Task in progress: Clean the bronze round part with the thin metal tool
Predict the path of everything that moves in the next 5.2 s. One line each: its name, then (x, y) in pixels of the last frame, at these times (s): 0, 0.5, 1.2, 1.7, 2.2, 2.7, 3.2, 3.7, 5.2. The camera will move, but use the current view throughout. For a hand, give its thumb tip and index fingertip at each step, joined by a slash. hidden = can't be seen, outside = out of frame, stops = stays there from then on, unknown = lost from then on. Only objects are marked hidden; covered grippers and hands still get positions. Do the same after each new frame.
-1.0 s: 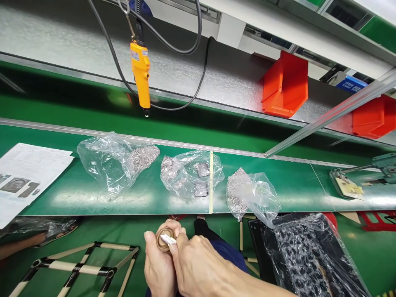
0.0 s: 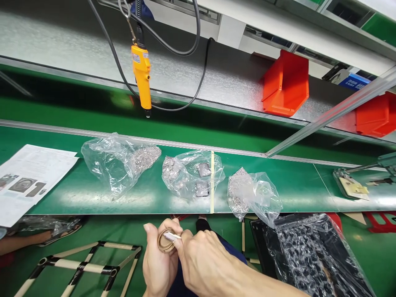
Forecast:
bronze round part: (166, 240) (166, 241) (166, 240) (166, 239) (170, 240) (172, 240) (171, 238) (168, 228) (169, 234)
thin metal tool: (173, 237) (172, 238) (172, 238) (173, 234) (176, 235) (177, 237) (175, 236) (173, 226) hidden
left hand: (148, 224)/(176, 235) (153, 220)/(175, 235) (160, 225)/(174, 224) (151, 223)/(179, 226) (160, 220)/(184, 229) (163, 220)/(187, 228) (167, 220)/(184, 218) (158, 221)/(175, 213) (155, 223)/(177, 225)
right hand: (183, 253)/(185, 251) (181, 250)/(185, 250) (181, 249)/(184, 249) (185, 251)/(186, 245) (185, 248)/(189, 249) (187, 251)/(188, 246) (183, 246)/(186, 249) (183, 241)/(181, 241) unknown

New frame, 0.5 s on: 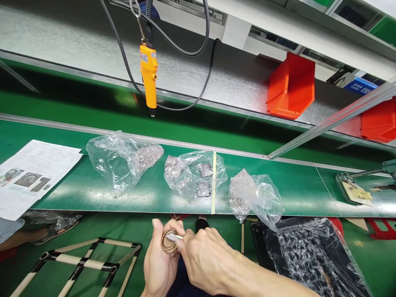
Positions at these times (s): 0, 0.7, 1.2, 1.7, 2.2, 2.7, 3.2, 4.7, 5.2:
bronze round part: (170, 241) (169, 239) (169, 239) (174, 240) (175, 240) (174, 238) (171, 228) (172, 234) (170, 234)
thin metal tool: (175, 238) (175, 238) (176, 234) (179, 235) (179, 237) (178, 236) (176, 226) hidden (175, 232)
left hand: (157, 219)/(178, 235) (164, 225)/(177, 224) (155, 222)/(182, 226) (164, 220)/(187, 230) (167, 220)/(190, 228) (171, 220)/(187, 219) (162, 220)/(179, 213) (159, 222)/(180, 225) (156, 224)/(178, 225)
right hand: (184, 250)/(187, 250) (185, 249)/(187, 250) (188, 252)/(189, 246) (187, 248)/(191, 250) (190, 251)/(191, 247) (187, 246)/(189, 250) (186, 242)/(184, 242) unknown

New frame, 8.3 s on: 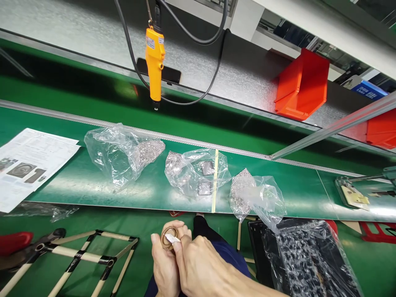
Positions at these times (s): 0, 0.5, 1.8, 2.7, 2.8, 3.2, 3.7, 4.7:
bronze round part: (170, 238) (170, 237) hidden (195, 226) (195, 228) (193, 233) (188, 238) (186, 239)
thin metal tool: (173, 239) (171, 243) (204, 215) (212, 231) (207, 236) (201, 239) (196, 243) (193, 244)
right hand: (176, 248)/(177, 249) (176, 255)/(180, 247) (195, 211)/(195, 219) (220, 238)/(210, 218) (215, 248)/(201, 224) (211, 253)/(198, 226) (205, 263)/(193, 230) (203, 262)/(190, 231)

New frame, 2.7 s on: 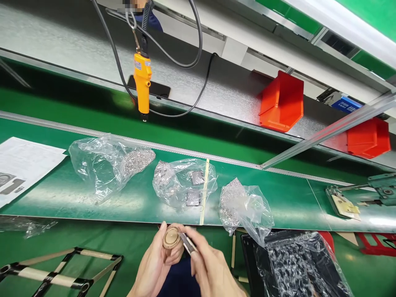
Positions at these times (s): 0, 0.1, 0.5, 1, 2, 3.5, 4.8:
bronze round part: (171, 238) (172, 241) (169, 246) (164, 253) (161, 254) (154, 258) (152, 262)
thin metal tool: (188, 244) (183, 249) (177, 253) (171, 258) (168, 259) (160, 259) (156, 263)
left hand: (167, 222)/(182, 234) (164, 225)/(183, 227) (162, 231)/(182, 229) (154, 238)/(177, 235) (150, 241)/(170, 234) (142, 242)/(168, 244) (138, 246)/(164, 251)
right hand: (196, 252)/(188, 230) (189, 263)/(177, 237) (186, 269)/(174, 239) (180, 281)/(169, 243) (177, 279)/(166, 245) (170, 292)/(156, 251) (161, 294)/(152, 257)

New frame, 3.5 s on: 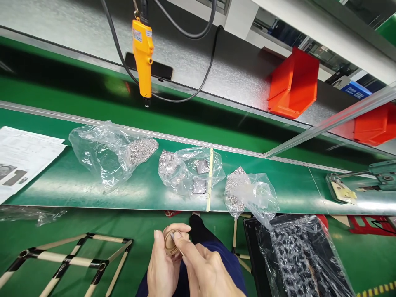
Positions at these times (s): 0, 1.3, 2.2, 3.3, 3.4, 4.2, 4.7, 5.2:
left hand: (158, 229)/(183, 229) (154, 233)/(179, 236) (161, 230)/(184, 242) (162, 222)/(183, 232) (162, 222)/(183, 233) (169, 221)/(185, 245) (172, 220)/(192, 238) (163, 221)/(182, 231)
right hand: (189, 272)/(173, 236) (182, 274)/(170, 242) (189, 272)/(171, 243) (184, 260)/(173, 232) (184, 260)/(173, 233) (187, 264)/(173, 238) (190, 260)/(173, 244) (184, 255)/(173, 232)

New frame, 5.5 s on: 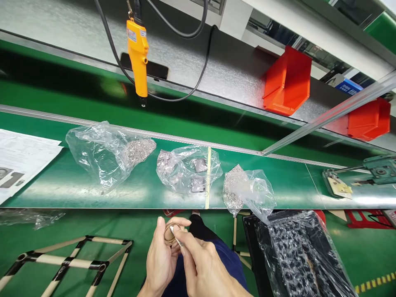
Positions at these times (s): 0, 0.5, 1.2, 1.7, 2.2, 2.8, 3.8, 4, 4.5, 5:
left hand: (164, 216)/(185, 224) (165, 218)/(186, 228) (158, 222)/(182, 226) (155, 220)/(179, 224) (153, 221)/(178, 225) (150, 224)/(176, 221) (152, 224)/(177, 219) (152, 225)/(179, 219) stops

